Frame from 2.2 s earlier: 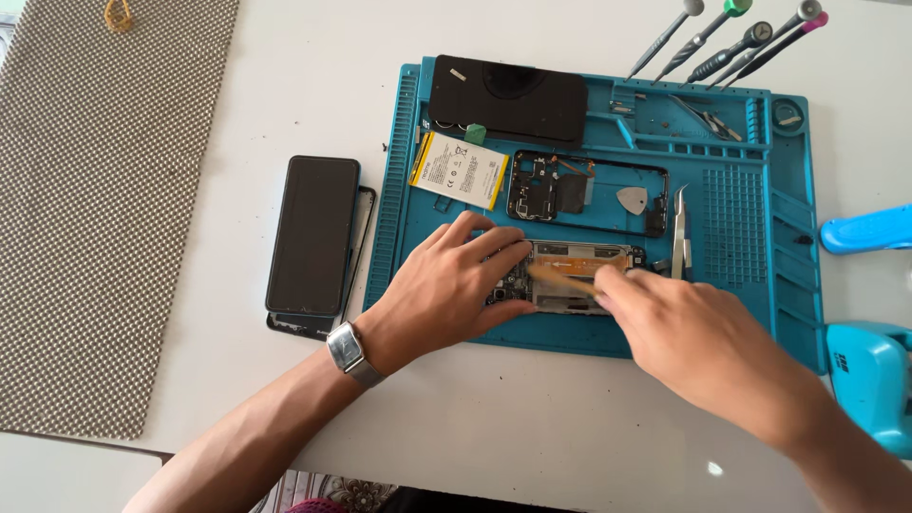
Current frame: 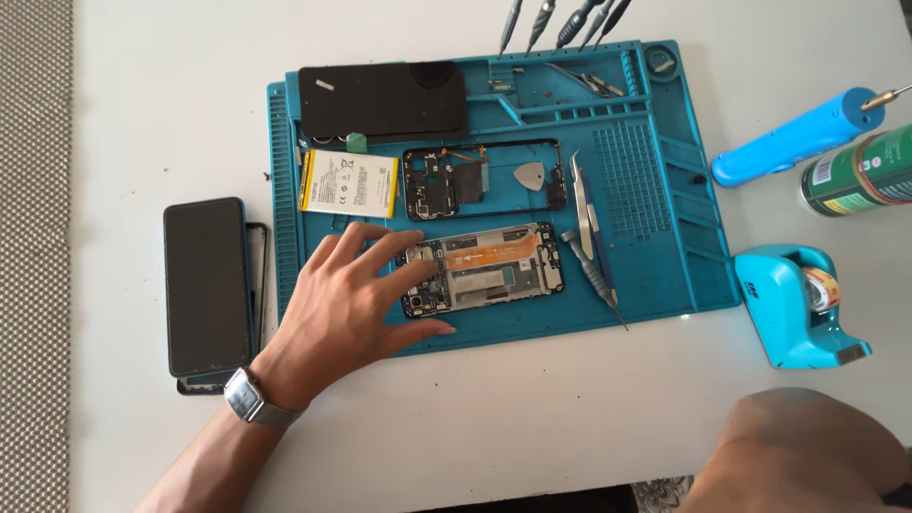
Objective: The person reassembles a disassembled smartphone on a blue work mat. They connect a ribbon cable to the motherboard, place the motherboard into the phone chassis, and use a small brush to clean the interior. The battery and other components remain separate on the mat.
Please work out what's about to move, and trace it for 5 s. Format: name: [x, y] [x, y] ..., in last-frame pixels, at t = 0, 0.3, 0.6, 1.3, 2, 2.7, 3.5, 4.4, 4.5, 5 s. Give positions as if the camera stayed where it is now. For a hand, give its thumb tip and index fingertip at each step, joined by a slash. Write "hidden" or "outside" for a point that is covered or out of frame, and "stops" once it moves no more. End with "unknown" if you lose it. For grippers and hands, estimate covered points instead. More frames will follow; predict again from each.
wooden toothbrush: hidden hidden [503, 291] [479, 307] [720, 108] [482, 305] [478, 300] [555, 206] [563, 202] [550, 194]
left hand: [448, 334]/[427, 274] [448, 334]/[427, 274] [443, 335]/[430, 267] [428, 321]/[422, 270] [436, 319]/[436, 263] [432, 326]/[416, 238] [432, 323]/[420, 245] [435, 325]/[425, 268] [435, 335]/[419, 273] [364, 211]/[291, 187]
right hand: outside [767, 470]/outside [480, 285]/[472, 292] [483, 290]/[447, 263] [652, 105]/[645, 89] [500, 296]/[448, 274] [475, 278]/[447, 268] [546, 227]/[556, 190] [551, 223]/[570, 194] [540, 219]/[554, 163]

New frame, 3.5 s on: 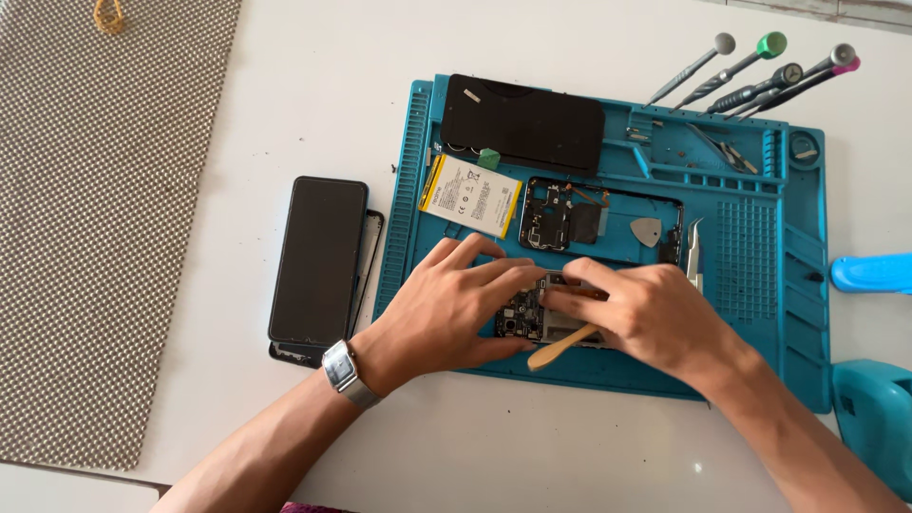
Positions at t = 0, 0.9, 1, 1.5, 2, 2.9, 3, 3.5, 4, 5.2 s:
wooden toothbrush: [574, 338] [680, 268] [687, 265] [684, 256] [683, 278] [711, 274] [757, 247] [736, 241] [742, 245] [742, 256]
white phone battery with yellow edges: [470, 195] [470, 195] [470, 195] [474, 190] [467, 198] [614, 259] [648, 237] [708, 257] [729, 270] [737, 295]
left hand: [529, 350]/[537, 271] [531, 353]/[535, 295] [535, 364]/[530, 298] [484, 222]/[420, 181] [469, 230]/[406, 150] [564, 371]/[549, 322] [572, 384]/[562, 341] [562, 351]/[551, 334] [562, 342]/[551, 329] [561, 335]/[552, 324]
right hand: [575, 314]/[551, 298] [667, 286]/[682, 251] [671, 283]/[694, 258] [669, 278]/[694, 226] [654, 300]/[685, 243] [649, 293]/[666, 311] [681, 264]/[701, 294] [716, 262]/[728, 248] [739, 264]/[753, 267] [736, 280]/[759, 271]

